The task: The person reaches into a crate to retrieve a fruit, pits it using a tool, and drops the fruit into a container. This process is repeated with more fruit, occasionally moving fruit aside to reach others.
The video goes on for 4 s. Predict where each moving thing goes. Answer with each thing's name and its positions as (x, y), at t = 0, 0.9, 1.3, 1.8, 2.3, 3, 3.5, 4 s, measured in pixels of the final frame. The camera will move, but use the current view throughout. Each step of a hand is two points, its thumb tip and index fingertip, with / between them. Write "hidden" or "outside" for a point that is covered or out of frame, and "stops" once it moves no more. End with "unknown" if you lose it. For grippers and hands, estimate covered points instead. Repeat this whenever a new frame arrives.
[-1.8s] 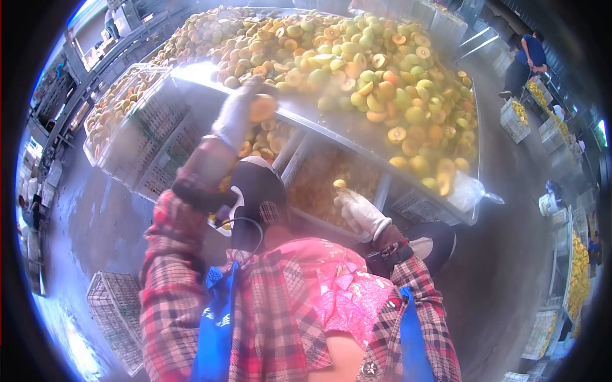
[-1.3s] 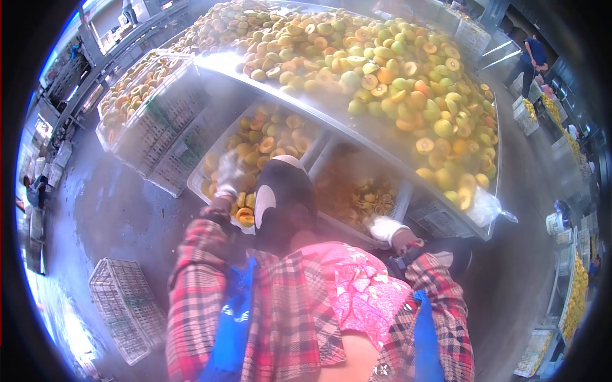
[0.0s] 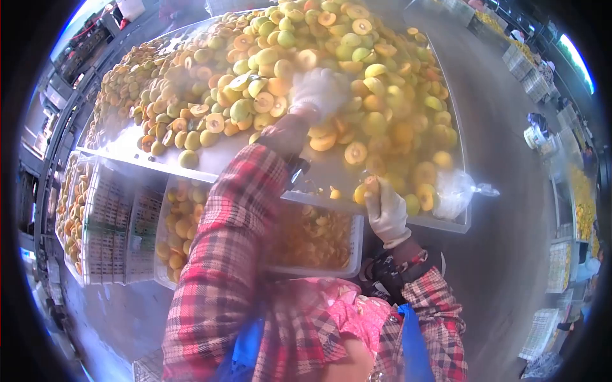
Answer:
wooden-handled pitting tool: (371, 187) (257, 349) (244, 367) (218, 361) (219, 356) (210, 379) outside outside
large orange peach half: hidden (226, 318) (227, 332) (209, 341) (198, 355) (200, 363) outside outside
left hand: (328, 121)/(314, 105) (213, 315)/(217, 299) (200, 327)/(219, 313) (202, 343)/(202, 324) (179, 347)/(184, 337) (173, 347)/(192, 351) (165, 373)/(182, 376) (175, 378)/outside
right hand: (347, 241)/(355, 228) (257, 356)/(261, 346) (233, 363)/(238, 356) (213, 374)/(226, 353) (214, 368)/(225, 346) (215, 376)/(217, 368) outside (206, 380)/outside

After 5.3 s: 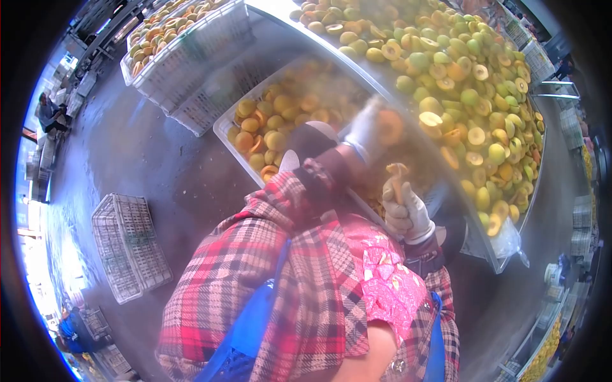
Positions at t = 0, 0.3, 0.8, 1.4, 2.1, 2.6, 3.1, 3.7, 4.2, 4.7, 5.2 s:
wooden-handled pitting tool: (397, 183) (403, 175) (414, 168) (428, 160) (430, 158) (417, 180) (412, 188) (411, 187) (435, 169) (440, 162) (425, 167)
yellow-orange peach half: hidden hidden hidden (420, 122) (423, 146) (423, 159) hidden hidden hidden hidden hidden
yellow-orange peach half: hidden hidden hidden hidden hidden hidden hidden hidden (446, 121) (429, 145) (420, 150)
left hand: (376, 96)/(390, 106) (319, 63)/(320, 58) (439, 122)/(433, 104) (426, 112)/(427, 106) (424, 128)/(432, 134) (428, 128)/(428, 143) (377, 80)/(379, 82) (440, 131)/(441, 112) (444, 115)/(444, 110) (432, 134)/(438, 131) (424, 134)/(427, 137)
right hand: (411, 181)/(391, 196) (404, 180)/(393, 189) (377, 206)/(380, 205) (425, 171)/(420, 168) (427, 165)/(434, 155) (425, 174)/(409, 186) (420, 186)/(403, 197) (416, 183)/(398, 192) (435, 175)/(423, 174) (438, 164)/(433, 164) (424, 169)/(422, 169)

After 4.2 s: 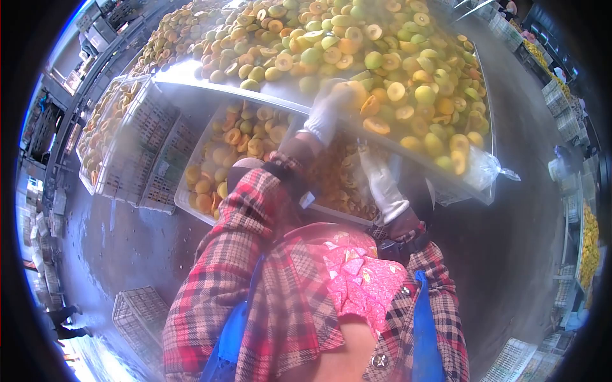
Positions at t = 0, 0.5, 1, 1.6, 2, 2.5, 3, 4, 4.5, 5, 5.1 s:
wooden-handled pitting tool: (362, 146) (361, 137) (352, 150) (346, 163) (347, 166) (342, 168) (338, 172) (328, 183) (339, 172) (353, 144) (354, 144)
yellow-orange peach half: (353, 95) (346, 128) (344, 136) (346, 145) (349, 146) (343, 147) (350, 155) hidden hidden hidden hidden
yellow-green peach half: (309, 85) (309, 85) (309, 85) (309, 85) (309, 85) (309, 85) (309, 85) (314, 93) (316, 96) (341, 132) (342, 134)
left hand: (346, 92)/(348, 87) (342, 116)/(349, 109) (339, 119)/(345, 120) (337, 114)/(347, 121) (337, 119)/(348, 125) (332, 117)/(347, 130) (349, 127)/(355, 146) (315, 92)/(309, 80) (320, 90)/(323, 86) (327, 118)/(341, 116) (329, 120)/(344, 119)
right hand: (364, 152)/(355, 157) (359, 140)/(356, 143) (350, 152)/(353, 152) (347, 160)/(345, 167) (349, 161)/(344, 174) (345, 163)/(339, 177) (344, 170)/(338, 187) (338, 176)/(328, 194) (343, 173)/(334, 182) (350, 149)/(351, 150) (351, 149)/(353, 148)

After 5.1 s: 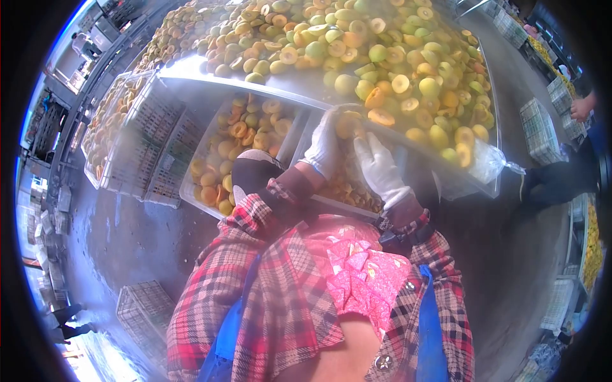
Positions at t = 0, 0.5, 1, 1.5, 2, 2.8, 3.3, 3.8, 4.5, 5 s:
wooden-handled pitting tool: (360, 134) (351, 147) (348, 158) (345, 170) (331, 164) (365, 180) (345, 176) (360, 147) (364, 133) (351, 146)
yellow-green peach half: (348, 123) (349, 131) (353, 140) (344, 148) (205, 146) hidden hidden hidden hidden hidden
yellow peach half: (345, 84) (345, 84) (345, 84) (345, 84) (345, 84) (345, 84) (342, 86) (339, 88) (347, 125) (343, 130)
left hand: (335, 110)/(350, 109) (332, 105)/(353, 116) (342, 108)/(358, 125) (339, 115)/(352, 124) (198, 137)/(206, 132) (212, 173)/(196, 162) (350, 94)/(347, 71) (338, 93)/(343, 77) (338, 112)/(352, 107) (330, 110)/(343, 117)
right hand: (357, 139)/(360, 137) (349, 149)/(350, 147) (350, 152)/(343, 164) (350, 157)/(339, 179) (335, 166)/(333, 182) (359, 191)/(369, 193) (343, 179)/(351, 175) (356, 152)/(359, 148) (364, 135)/(357, 145) (350, 149)/(352, 144)

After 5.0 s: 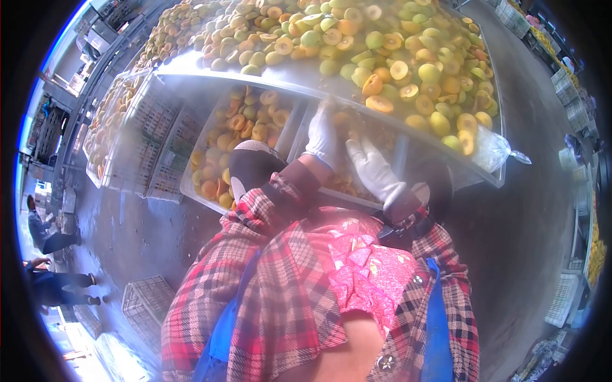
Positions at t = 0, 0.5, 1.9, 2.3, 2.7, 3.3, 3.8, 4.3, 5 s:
wooden-handled pitting tool: (353, 138) (349, 145) (333, 165) (352, 148) (360, 127) (355, 135) (346, 146) (337, 159) (336, 156)
yellow-green peach half: (329, 67) (329, 67) hidden hidden (347, 109) (349, 118) (349, 125) (342, 136) hidden
left hand: (330, 101)/(345, 107) (331, 101)/(348, 112) (342, 79)/(333, 61) (330, 74)/(332, 62) (331, 98)/(342, 95) (336, 109)/(350, 103) (329, 101)/(345, 108) (335, 106)/(351, 126) (303, 79)/(298, 64)
right hand: (351, 140)/(353, 135) (349, 145)/(345, 152) (335, 161)/(329, 179) (352, 147)/(344, 158) (359, 129)/(353, 137) (357, 133)/(350, 141) (351, 141)/(343, 154) (343, 150)/(333, 168) (341, 156)/(334, 175)

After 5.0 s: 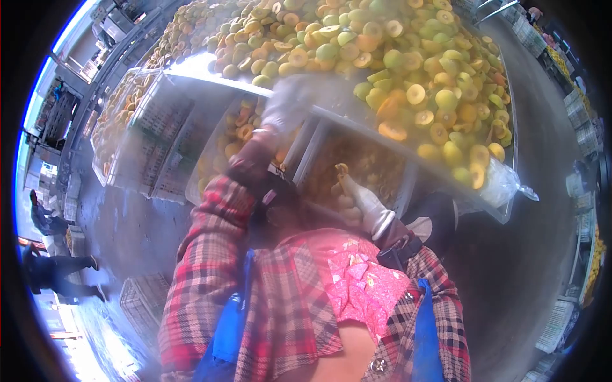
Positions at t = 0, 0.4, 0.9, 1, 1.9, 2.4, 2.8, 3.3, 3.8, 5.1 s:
wooden-handled pitting tool: (342, 174) (343, 180) (365, 157) (370, 153) (360, 158) (351, 171) (344, 181) (336, 181) (328, 182) (364, 153)
yellow peach half: hidden hidden (360, 119) (359, 124) (358, 140) (360, 151) (346, 153) (345, 158) (281, 133) hidden
left hand: (315, 96)/(311, 79) (362, 113)/(365, 93) (348, 108)/(362, 104) (347, 111)/(362, 109) (345, 119)/(358, 121) (350, 121)/(365, 141) (335, 125)/(351, 147) (337, 129)/(351, 150) (255, 109)/(285, 117) (347, 112)/(354, 105)
right hand: (347, 174)/(338, 192) (346, 176)/(336, 194) (378, 152)/(352, 163) (376, 152)/(357, 162) (358, 159)/(356, 155) (356, 169)/(350, 180) (348, 170)/(340, 191) (341, 174)/(337, 193) (343, 174)/(333, 198) (365, 160)/(357, 165)

